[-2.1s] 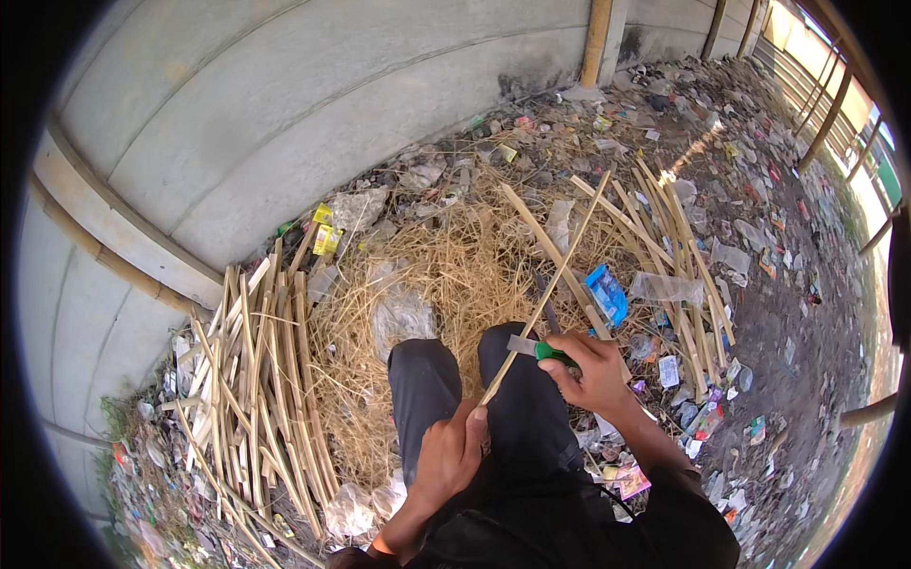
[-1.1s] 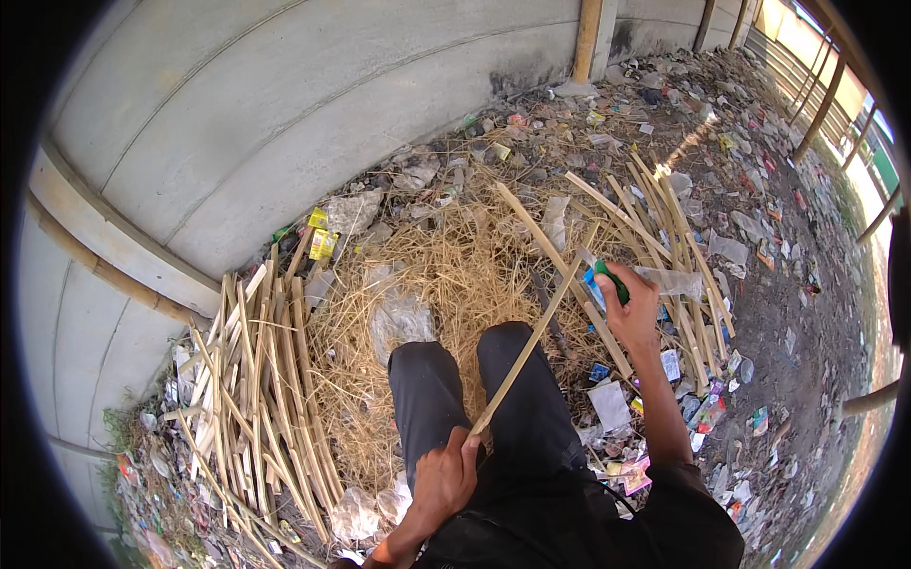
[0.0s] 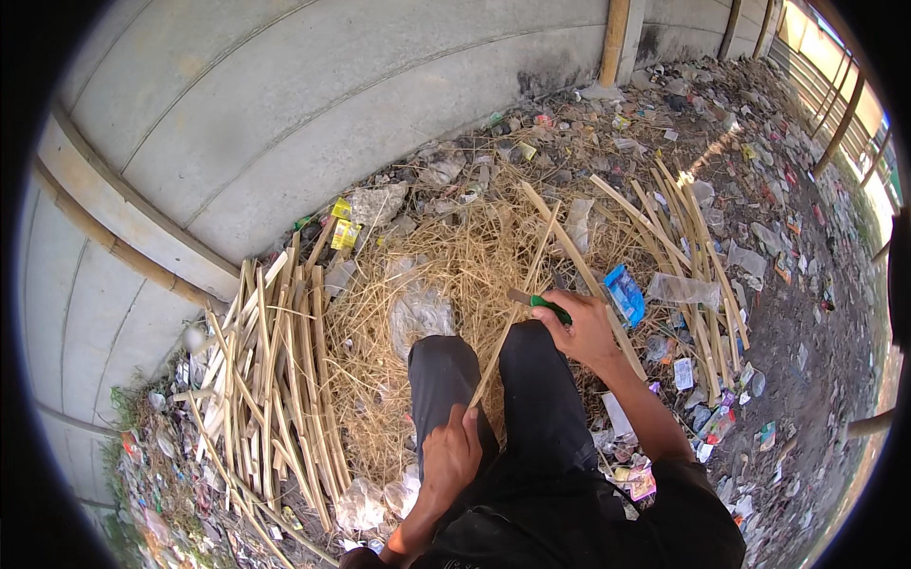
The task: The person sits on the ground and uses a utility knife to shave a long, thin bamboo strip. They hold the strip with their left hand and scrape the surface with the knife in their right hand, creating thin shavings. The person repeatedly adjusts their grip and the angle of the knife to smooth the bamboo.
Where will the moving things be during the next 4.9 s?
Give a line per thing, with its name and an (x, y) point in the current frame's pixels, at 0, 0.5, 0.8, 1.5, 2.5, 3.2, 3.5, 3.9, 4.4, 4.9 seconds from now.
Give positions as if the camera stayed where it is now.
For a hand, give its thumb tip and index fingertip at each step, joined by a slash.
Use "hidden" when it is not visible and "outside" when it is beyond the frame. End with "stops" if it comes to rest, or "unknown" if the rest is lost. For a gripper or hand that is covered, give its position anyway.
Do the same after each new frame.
long flat bamboo strip: (507, 327) (462, 320) (474, 338) (504, 294) (507, 290) (497, 296) (506, 290) (508, 292) (505, 296) (486, 332)
green-handled utility knife: (538, 302) (554, 270) (538, 285) (507, 369) (503, 373) (531, 350) (498, 380) (499, 379) (506, 362) (608, 257)
left hand: (471, 410)/(467, 422) (430, 408)/(448, 428) (442, 401)/(442, 410) (456, 396)/(467, 418) (481, 398)/(459, 413) (475, 405)/(453, 418) (488, 400)/(465, 408) (491, 402)/(468, 414) (485, 408)/(459, 424) (465, 432)/(448, 444)
right hand: (533, 313)/(540, 303) (557, 282)/(559, 262) (547, 295)/(545, 278) (505, 383)/(510, 363) (502, 387)/(509, 369) (529, 359)/(537, 341) (499, 392)/(505, 370) (499, 389)/(506, 370) (507, 372)/(517, 352) (601, 260)/(607, 254)

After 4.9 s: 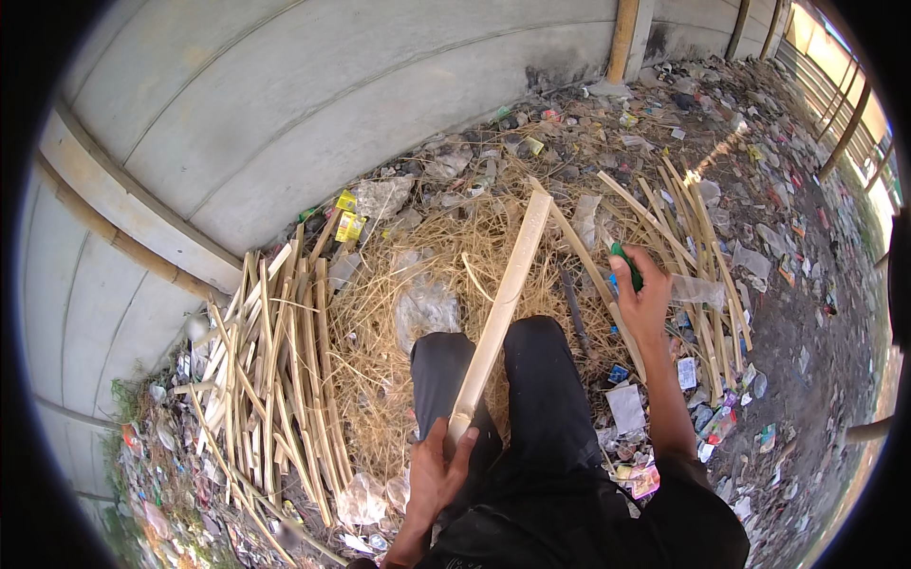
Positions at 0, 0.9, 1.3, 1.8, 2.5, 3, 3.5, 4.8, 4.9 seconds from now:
long flat bamboo strip: (495, 327) (509, 301) (513, 313) (491, 321) (446, 353) (457, 316) (525, 316) (526, 271) (524, 271)
green-handled utility knife: (619, 255) (506, 371) (539, 330) (524, 312) (587, 184) (576, 241) (562, 270) (502, 391) (502, 390)
left hand: (473, 428)/(455, 441) (489, 404)/(469, 413) (489, 418)/(470, 430) (472, 426)/(454, 441) (439, 452)/(429, 455) (432, 416)/(451, 430) (473, 399)/(492, 412) (496, 399)/(486, 379) (493, 397)/(484, 377)
right hand: (613, 258)/(618, 252) (504, 385)/(512, 365) (533, 343)/(543, 327) (522, 322)/(529, 308) (571, 179)/(578, 180) (555, 243)/(546, 237) (532, 285)/(518, 273) (499, 403)/(505, 380) (499, 403)/(505, 380)

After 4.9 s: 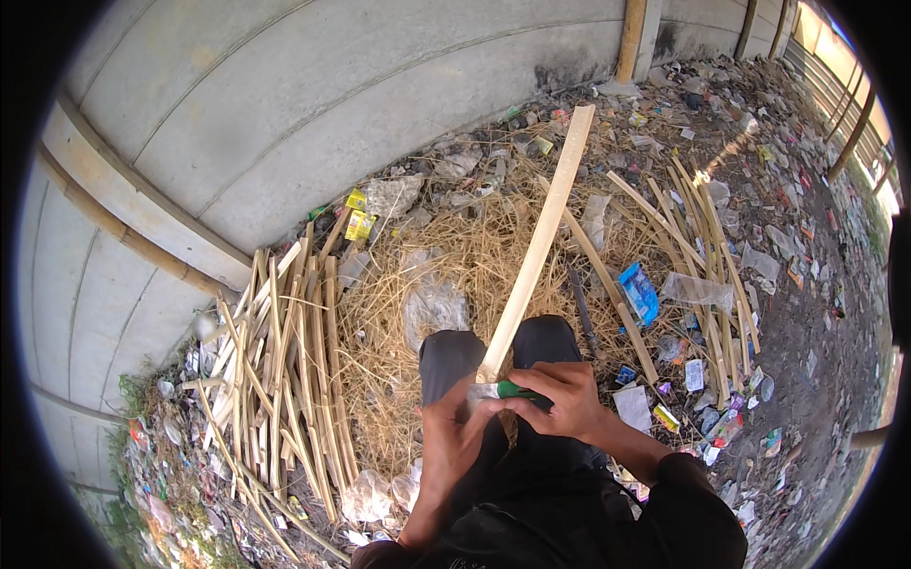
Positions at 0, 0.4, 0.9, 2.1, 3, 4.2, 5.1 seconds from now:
long flat bamboo strip: (531, 270) (529, 270) (526, 284) (471, 310) (516, 270) (501, 309) (511, 295)
green-handled utility knife: (507, 388) (504, 384) (533, 336) (611, 247) (499, 377) (555, 317) (503, 368)
left hand: (498, 396)/(489, 376) (495, 393)/(493, 386) (489, 400)/(483, 396) (449, 402)/(440, 417) (491, 391)/(481, 379) (471, 417)/(468, 410) (476, 406)/(471, 401)
right hand: (504, 402)/(510, 379) (505, 396)/(513, 374) (527, 346)/(539, 327) (611, 250)/(619, 241) (500, 391)/(507, 369) (549, 327)/(556, 311) (503, 380)/(512, 362)

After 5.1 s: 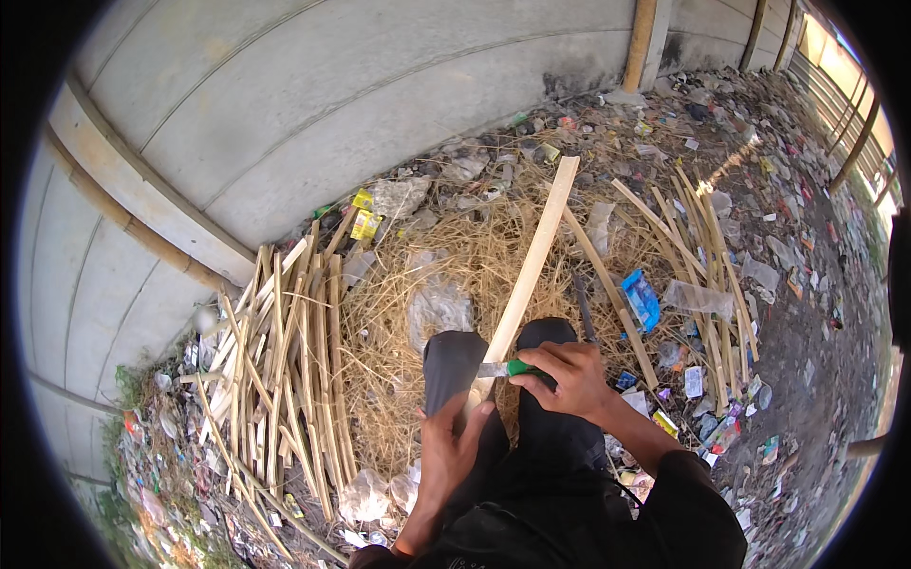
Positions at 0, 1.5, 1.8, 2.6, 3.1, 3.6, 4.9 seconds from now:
long flat bamboo strip: (521, 296) (523, 291) (524, 291) (503, 358) (453, 314) (533, 293) (536, 274)
green-handled utility knife: (512, 367) (505, 385) (506, 386) (615, 221) (603, 257) (583, 291) (515, 382)
left hand: (484, 404)/(478, 400) (501, 401)/(478, 386) (500, 402)/(480, 393) (475, 453)/(458, 447) (451, 416)/(440, 418) (499, 404)/(494, 391) (505, 396)/(490, 374)
right hand: (511, 379)/(521, 361) (504, 397)/(512, 377) (505, 397)/(515, 378) (612, 222)/(611, 221) (599, 266)/(610, 247) (543, 307)/(533, 294) (509, 398)/(519, 371)

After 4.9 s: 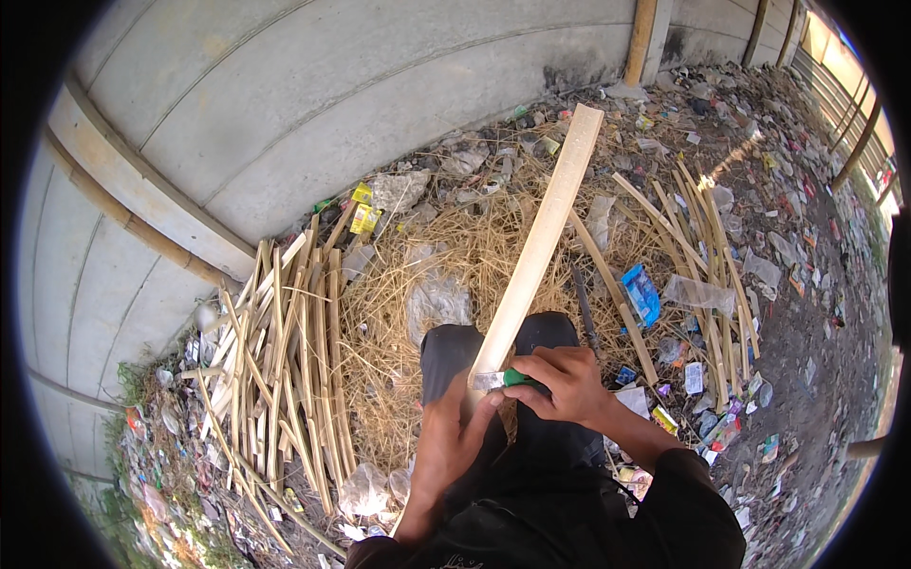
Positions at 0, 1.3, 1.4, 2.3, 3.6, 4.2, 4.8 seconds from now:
long flat bamboo strip: (531, 267) (525, 279) (524, 279) (506, 305) (490, 338) (533, 314) (542, 315)
green-handled utility knife: (510, 377) (503, 379) (502, 375) (525, 348) (640, 205) (584, 280) (596, 281)
left hand: (500, 391)/(484, 369) (486, 394)/(485, 381) (486, 391)/(484, 385) (470, 410)/(470, 399) (456, 437)/(448, 434) (493, 408)/(479, 405) (495, 405)/(478, 386)
right hand: (504, 392)/(514, 366) (499, 392)/(509, 369) (499, 389)/(509, 367) (521, 362)/(532, 343) (628, 208)/(632, 208) (548, 299)/(538, 277) (556, 296)/(547, 275)

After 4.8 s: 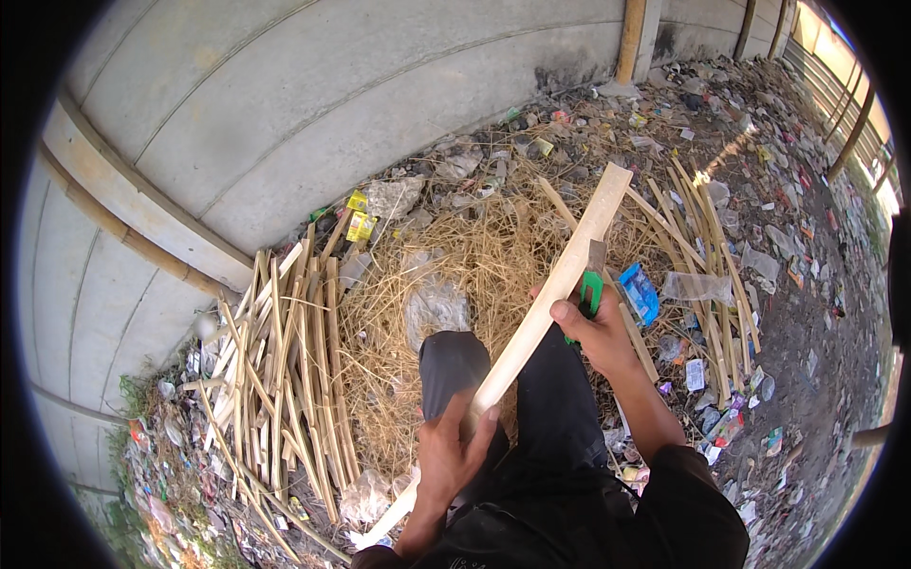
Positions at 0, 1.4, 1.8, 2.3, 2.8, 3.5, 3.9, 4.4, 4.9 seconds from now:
long flat bamboo strip: (538, 320) (506, 332) (521, 313) (524, 309) (515, 334) (525, 312) (522, 304) (529, 301) (528, 338)
green-handled utility knife: (591, 284) (613, 259) (514, 374) (519, 367) (591, 244) (526, 356) (517, 366) (519, 365) (609, 268)
left hand: (494, 411)/(477, 392) (472, 423)/(462, 420) (492, 403)/(474, 394) (490, 403)/(474, 396) (479, 425)/(461, 418) (495, 399)/(476, 389) (499, 392)/(477, 382) (499, 392)/(489, 379) (484, 422)/(491, 422)
right hand: (551, 302)/(541, 280) (604, 266)/(609, 255) (515, 388)/(524, 365) (522, 369)/(534, 349) (588, 255)/(596, 240) (527, 367)/(535, 351) (519, 378)/(526, 358) (521, 372)/(530, 354) (599, 276)/(606, 264)

